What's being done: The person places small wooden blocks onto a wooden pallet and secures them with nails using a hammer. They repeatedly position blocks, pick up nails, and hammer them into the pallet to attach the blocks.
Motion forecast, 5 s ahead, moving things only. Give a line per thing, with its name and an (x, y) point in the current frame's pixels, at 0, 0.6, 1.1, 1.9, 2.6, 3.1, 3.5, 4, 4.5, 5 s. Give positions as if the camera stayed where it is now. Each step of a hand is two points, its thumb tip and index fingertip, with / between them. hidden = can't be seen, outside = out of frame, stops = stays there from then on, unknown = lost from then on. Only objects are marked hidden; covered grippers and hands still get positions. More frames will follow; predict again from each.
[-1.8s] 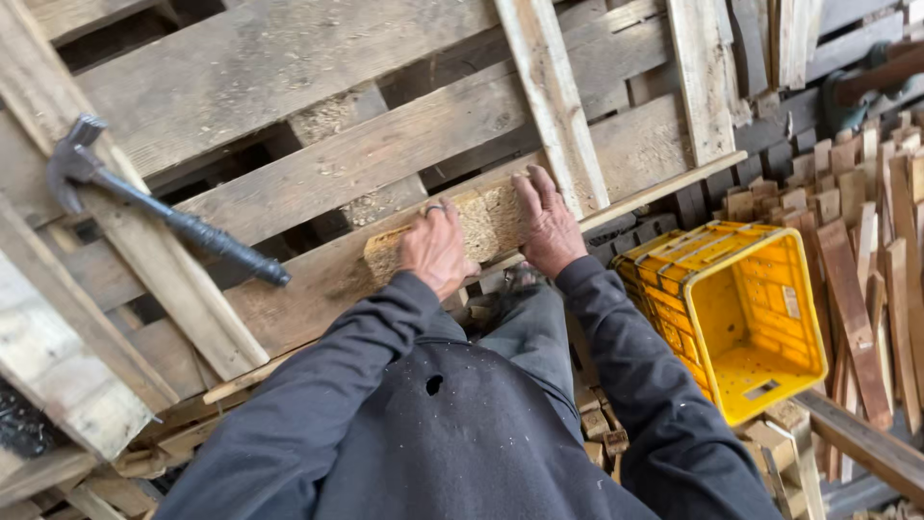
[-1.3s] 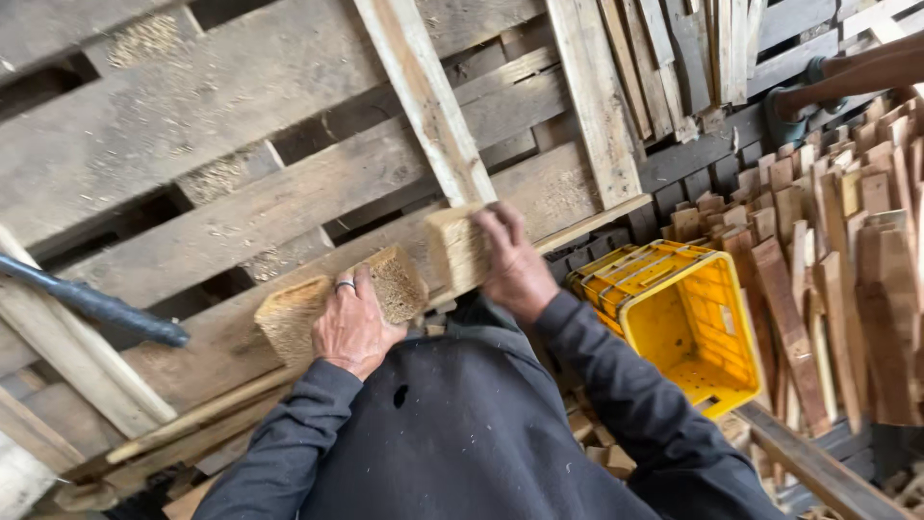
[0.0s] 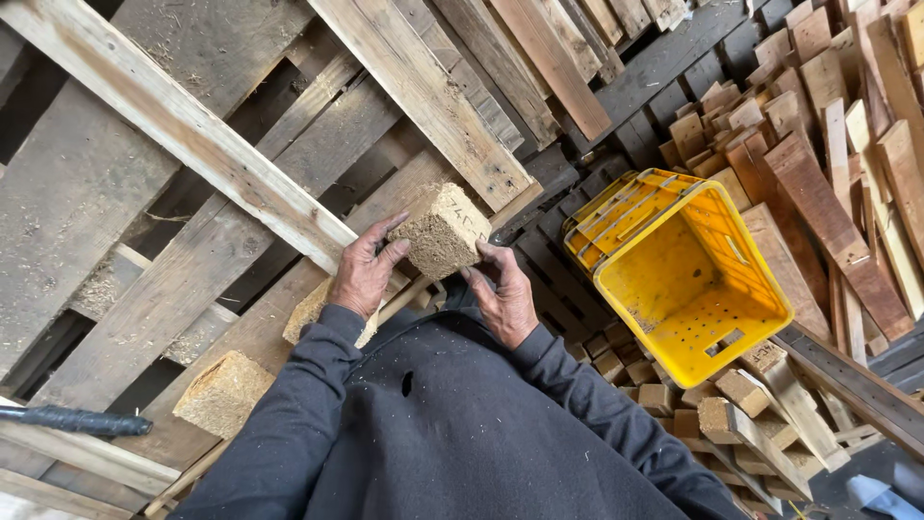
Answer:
pale chipboard block: (440, 231) (436, 214) (431, 215) (444, 231) (445, 207) stops
chipboard block: (321, 312) (321, 312) (321, 312) (321, 312) (321, 312) (327, 312) (323, 312) (323, 296) (325, 293) (326, 303)
chipboard block: (225, 394) (225, 394) (225, 394) (225, 394) (225, 394) (225, 394) (211, 396) stops
left hand: (409, 244)/(408, 216) (425, 240)/(425, 245) (399, 217)/(372, 207) (420, 224)/(406, 202) (422, 209)/(390, 186) (259, 398)/(186, 355) (236, 406)/(182, 368) (300, 343)/(273, 285) (309, 308)/(311, 280) (318, 311)/(300, 280)
right hand: (467, 273)/(477, 247) (475, 211)/(471, 179) (457, 186)/(457, 180) (471, 230)/(484, 227) (487, 229)/(491, 210) (347, 334)/(360, 273) (343, 325)/(363, 264) (323, 269)/(354, 242) (325, 263)/(357, 240) (342, 337)/(333, 283)

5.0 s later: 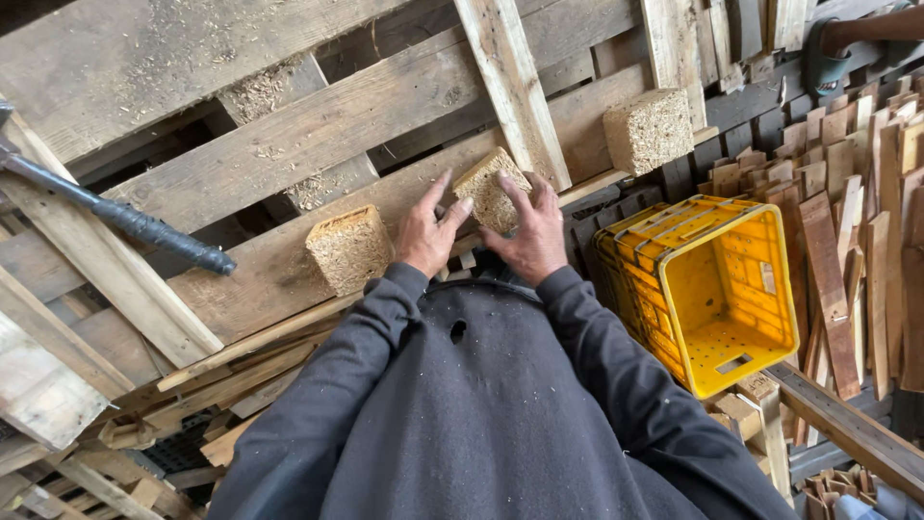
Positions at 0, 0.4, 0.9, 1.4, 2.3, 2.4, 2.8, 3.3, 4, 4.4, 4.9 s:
chipboard block: (349, 248) (349, 248) (349, 248) (362, 214) (354, 255) (347, 258) (326, 260) stops
left hand: (466, 203)/(443, 175) (489, 200)/(471, 169) (343, 269)/(333, 252) (378, 246)/(354, 218) (343, 266)/(324, 261) (339, 273)/(326, 263) (325, 155)/(329, 134) outside outside outside (374, 101)/(369, 100)
right hand: (482, 234)/(507, 172) (485, 232)/(519, 177) (397, 245)/(405, 205) (416, 198)/(402, 197) (391, 255)/(402, 250) (385, 255)/(395, 246) (437, 185)/(435, 173) outside outside outside outside

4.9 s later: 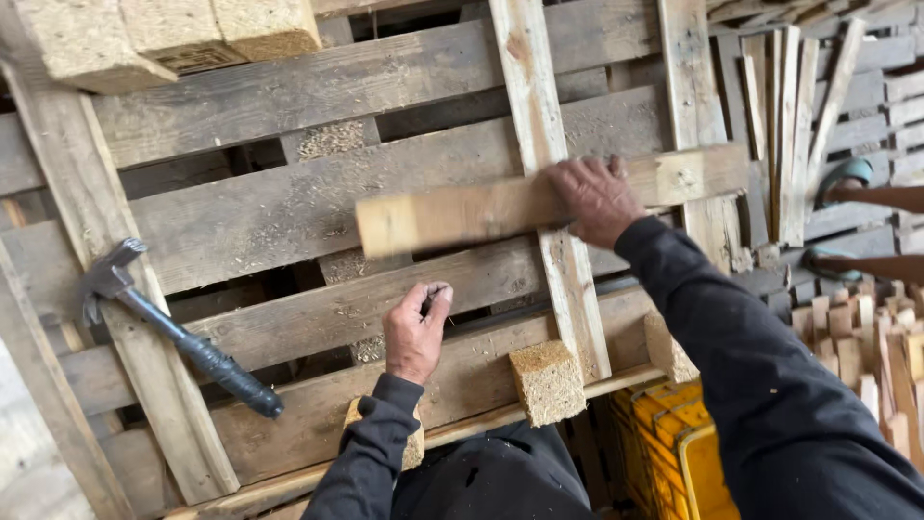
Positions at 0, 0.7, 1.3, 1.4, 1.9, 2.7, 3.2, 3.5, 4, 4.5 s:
light brown wooden plank: (552, 199) (571, 242) (548, 413) (540, 407) (570, 427) (566, 415) (559, 414) (544, 400) stops
handful of nails: hidden hidden hidden hidden hidden hidden hidden hidden (551, 498) (397, 490)
left hand: (450, 291)/(444, 287) (503, 296)/(473, 241) (483, 459)/(458, 402) (487, 454)/(462, 393) (653, 411)/(659, 342) (646, 393)/(657, 341) (655, 389)/(661, 334) (680, 362)/(658, 329) (536, 477)/(545, 475) (354, 467)/(373, 465)
right hand: (570, 223)/(547, 162) (577, 268)/(543, 209) (581, 430)/(571, 381) (570, 429)/(570, 379) (643, 400)/(722, 380) (640, 381)/(729, 367) (661, 375)/(739, 363) (659, 421)/(703, 400) (549, 497)/(537, 477) (428, 448)/(412, 422)

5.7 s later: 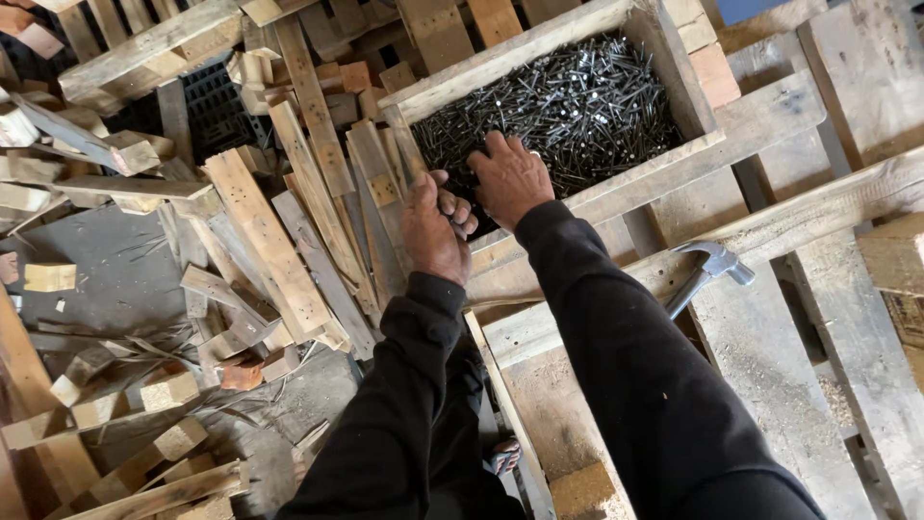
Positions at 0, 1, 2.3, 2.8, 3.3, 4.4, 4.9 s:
claw hammer: (690, 289) (690, 289) (656, 330) (658, 338) outside outside outside
handful of nails: (453, 209) (505, 149) (480, 136) (622, 319) outside outside outside
left hand: (422, 176)/(442, 180) (484, 76)/(513, 111) (473, 97)/(480, 93) (627, 289)/(628, 290) (734, 514)/outside outside outside
right hand: (479, 186)/(476, 163) (514, 146)/(506, 139) (639, 359)/(648, 349) (626, 368)/(652, 374) outside outside outside

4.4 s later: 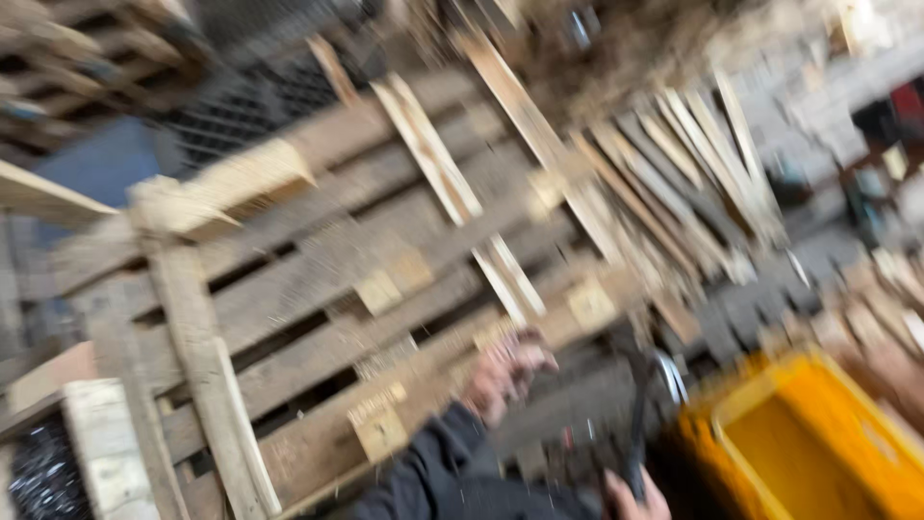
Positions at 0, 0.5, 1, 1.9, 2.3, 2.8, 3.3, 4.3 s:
light brown wooden plank: (498, 361) (498, 361) (527, 362) (508, 366) stops
claw hammer: (640, 426) (651, 458) (649, 421) (685, 353) (673, 366) (678, 368) (662, 371) (645, 365)
handful of nails: (523, 361) (581, 315) (592, 306) (615, 310) (592, 290) (588, 288) (587, 285) (582, 308)
left hand: (531, 357)/(535, 347) (596, 317)/(596, 314) (608, 308)/(602, 302) (627, 311)/(627, 302) (599, 282)/(599, 284) (598, 277)/(600, 281) (598, 281)/(597, 289) (592, 289)/(598, 294)
right hand: (604, 461)/(606, 458) (617, 511)/(620, 515) (609, 463)/(608, 468) (674, 409)/(667, 420) (677, 398)/(678, 416) (673, 390)/(672, 409) (661, 397)/(662, 412) (632, 409)/(627, 423)

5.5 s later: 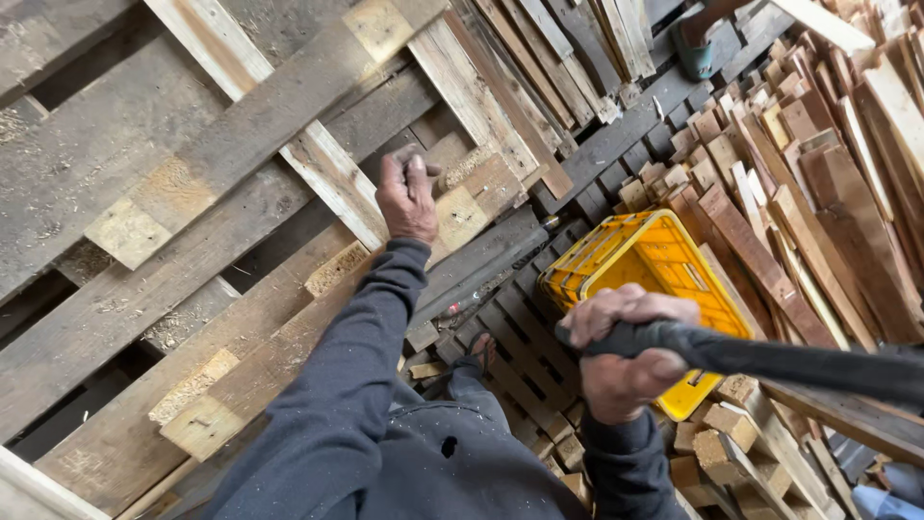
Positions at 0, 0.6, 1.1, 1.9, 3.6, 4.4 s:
light brown wooden plank: (332, 311) (332, 311) (332, 311) (332, 311) (357, 324) (359, 309)
claw hammer: (765, 361) (574, 257) (605, 249) (466, 191) (464, 183) (448, 281)
left hand: (423, 155)/(427, 148) (426, 145)/(425, 136) (412, 146)/(412, 137) (349, 175)/(353, 178) (355, 342)/(299, 279) (352, 328)/(298, 278)
right hand: (612, 356)/(591, 314) (571, 312)/(560, 308) (568, 297)/(559, 301) (489, 258)/(502, 231) (463, 202)/(480, 179) (461, 350)/(477, 317)

